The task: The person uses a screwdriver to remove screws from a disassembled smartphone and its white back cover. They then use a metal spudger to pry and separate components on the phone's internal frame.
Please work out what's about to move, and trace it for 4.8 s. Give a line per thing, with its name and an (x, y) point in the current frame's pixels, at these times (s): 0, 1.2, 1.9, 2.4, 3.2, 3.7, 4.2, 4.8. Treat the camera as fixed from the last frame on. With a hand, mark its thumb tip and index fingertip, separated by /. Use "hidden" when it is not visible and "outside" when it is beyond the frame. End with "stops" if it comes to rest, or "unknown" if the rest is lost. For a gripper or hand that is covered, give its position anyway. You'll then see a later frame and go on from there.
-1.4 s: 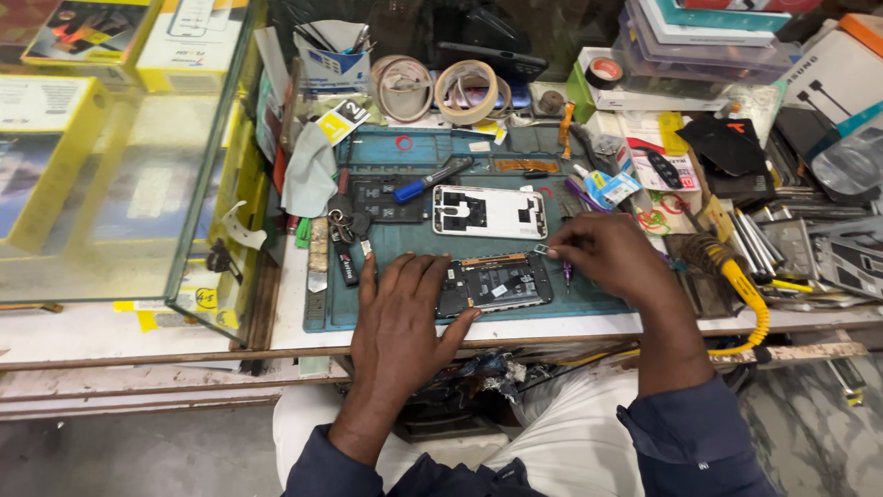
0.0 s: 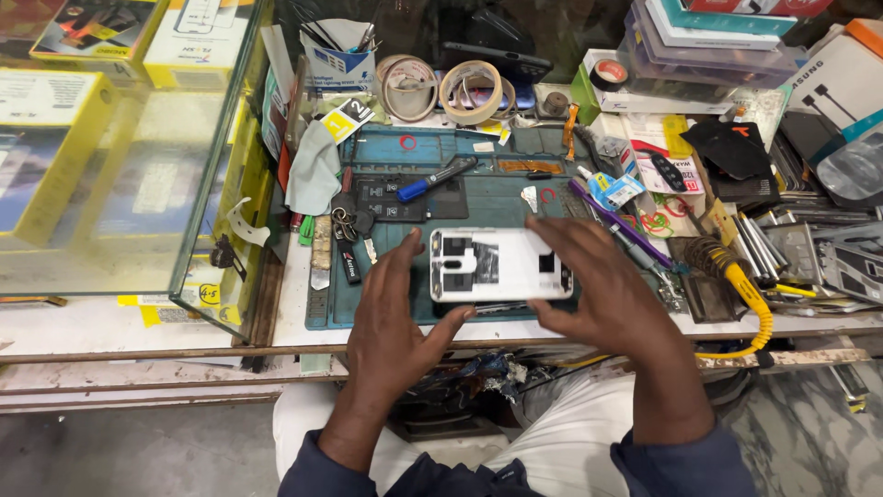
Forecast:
white phone back cover: (501, 265) (478, 347) (486, 375) (487, 375) (492, 381) (495, 389) (496, 398) (494, 403)
left hand: (469, 312)/(412, 233) (451, 347)/(467, 340) (470, 367)/(487, 367) (469, 367)/(487, 368) (472, 371)/(488, 370) (474, 374)/(490, 376) (477, 381)/(490, 384) (471, 376)/(484, 389)
right hand: (536, 307)/(533, 218) (506, 371)/(499, 330) (492, 390)/(481, 363) (493, 388)/(487, 354) (497, 394)/(495, 377) (501, 382)/(492, 366) (496, 400)/(492, 384) (495, 398)/(501, 384)

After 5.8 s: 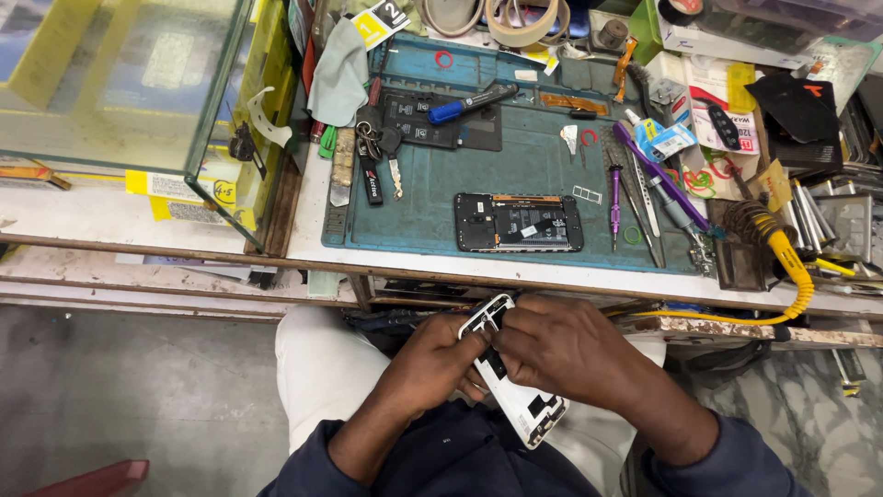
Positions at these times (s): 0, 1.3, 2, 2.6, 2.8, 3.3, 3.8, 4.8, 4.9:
white phone back cover: (512, 369) (510, 364) (510, 366) (511, 372) (513, 375) (502, 368) (495, 358) (495, 367) (497, 367)
left hand: (487, 337)/(497, 353) (488, 328)/(496, 347) (488, 327)/(496, 349) (490, 342)/(496, 355) (492, 340)/(498, 347) (485, 330)/(490, 345) (478, 318)/(487, 333) (477, 330)/(484, 348) (479, 331)/(485, 351)
right hand: (507, 356)/(506, 343) (509, 362)/(513, 346) (518, 362)/(511, 344) (511, 369)/(514, 357) (515, 380)/(517, 363) (515, 394)/(523, 375) (525, 413)/(532, 398) (640, 311)/(657, 309) (647, 296)/(662, 299)

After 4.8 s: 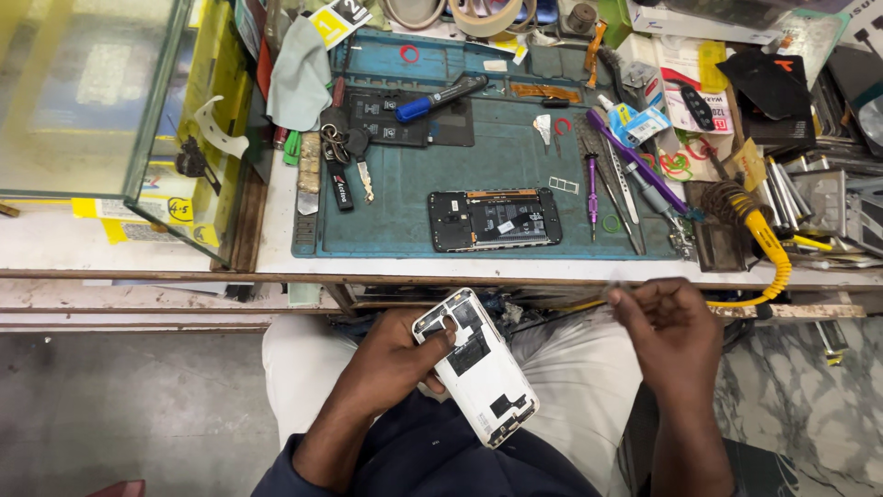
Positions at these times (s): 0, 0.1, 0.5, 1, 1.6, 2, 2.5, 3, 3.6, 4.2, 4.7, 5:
white phone back cover: (475, 366) (477, 366) (478, 366) (478, 366) (480, 363) (480, 365) (480, 363) (470, 350) (473, 346) (492, 337) stops
small clear tape strip: hidden (625, 272) (624, 269) (622, 267) (560, 294) (524, 317) (511, 330) (494, 368) (489, 361) stops
left hand: (454, 329)/(463, 346) (456, 330)/(464, 349) (456, 333)/(464, 348) (457, 331)/(465, 350) (457, 328)/(466, 345) (458, 329)/(468, 342) (456, 331)/(466, 340) (449, 320)/(463, 327) (447, 319)/(463, 324) (496, 370)/(497, 339) (480, 345)/(490, 336) (481, 343)/(490, 340)
right hand: (618, 298)/(635, 295) (625, 282)/(640, 285) (622, 272)/(638, 281) (634, 275)/(637, 277) (580, 300)/(579, 300) (536, 330)/(542, 319) (516, 344)/(523, 331) (494, 383)/(514, 368) (491, 361)/(523, 313) (506, 355)/(498, 340) (512, 345)/(496, 346) (503, 351)/(494, 348)

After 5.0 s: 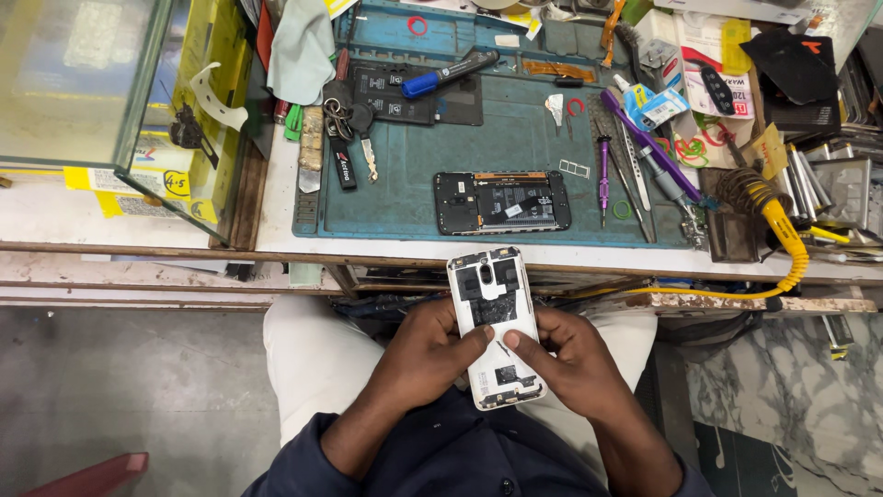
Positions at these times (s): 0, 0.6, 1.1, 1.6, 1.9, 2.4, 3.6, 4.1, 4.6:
white phone back cover: (497, 327) (491, 320) (488, 323) (484, 314) (485, 313) (596, 116) (551, 124) stops
small clear tape strip: (502, 348) (500, 346) (498, 344) (498, 334) (500, 332) (602, 143) hidden hidden hidden
left hand: (489, 330)/(498, 327) (492, 335)/(495, 317) (487, 330)/(494, 315) (483, 325)/(488, 313) (487, 325)/(492, 313) (483, 328)/(491, 324) (466, 319)/(472, 318) (478, 338)/(483, 333) (476, 335)/(481, 329)
right hand: (510, 339)/(501, 335) (507, 347)/(498, 326) (513, 339)/(497, 329) (510, 343)/(498, 322) (516, 342)/(508, 322) (624, 149)/(632, 125) (628, 235)/(619, 203) outside/(497, 480) (545, 242)/(544, 180)

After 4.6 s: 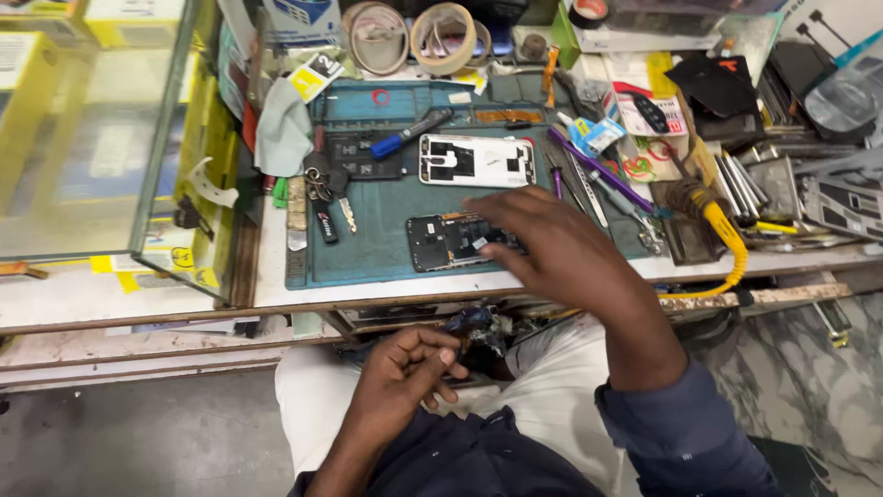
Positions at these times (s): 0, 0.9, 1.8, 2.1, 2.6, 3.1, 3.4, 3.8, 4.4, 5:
black opened smartphone body: (466, 240) (470, 234) (432, 368) (448, 386) (456, 382) (459, 380) (464, 380) (466, 379) (464, 378) (471, 373)
left hand: (450, 352)/(456, 346) (450, 347)/(447, 299) (377, 344)/(471, 351) (401, 353)/(490, 357) (425, 359)/(491, 376) (438, 363)/(492, 378) (445, 367)/(494, 377) (444, 362)/(491, 381) stops
right hand: (484, 258)/(472, 207) (486, 243)/(477, 204) (463, 346)/(460, 329) (489, 320)/(480, 316) (490, 325)/(482, 323) (492, 331)/(485, 329) (494, 331)/(493, 334) (494, 330)/(486, 330) (499, 336)/(492, 342) (496, 345)/(486, 343)

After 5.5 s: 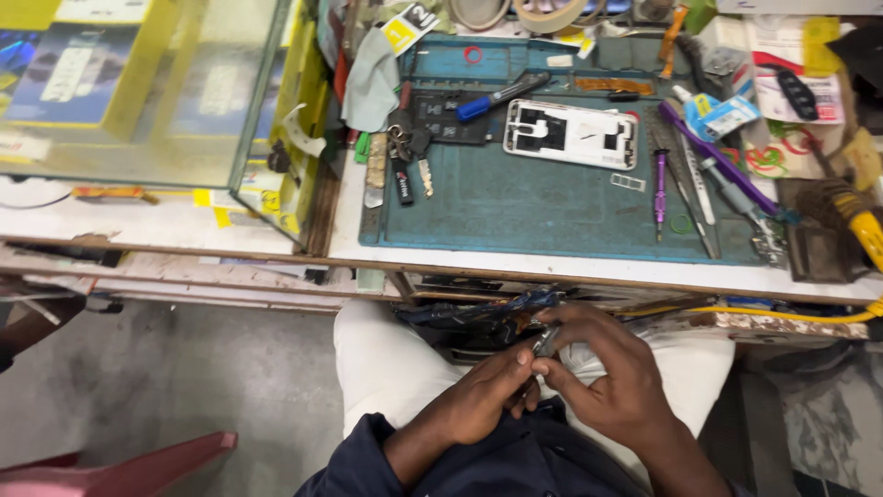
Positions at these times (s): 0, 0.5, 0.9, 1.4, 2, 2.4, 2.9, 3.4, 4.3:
black opened smartphone body: (538, 352) (535, 351) (536, 351) (532, 351) (523, 346) (535, 346) (523, 343) (535, 346) (514, 349)
left hand: (524, 347)/(556, 362) (519, 349)/(552, 372) (522, 349)/(554, 363) (522, 345)/(566, 372) (507, 335)/(557, 355) stops
right hand: (541, 363)/(559, 341) (545, 358)/(555, 331) (548, 354)/(566, 325) (657, 269)/(664, 256) (642, 217)/(651, 208) (626, 208)/(630, 203) (639, 225)/(638, 215) (622, 233)/(612, 217) (614, 232)/(614, 213)

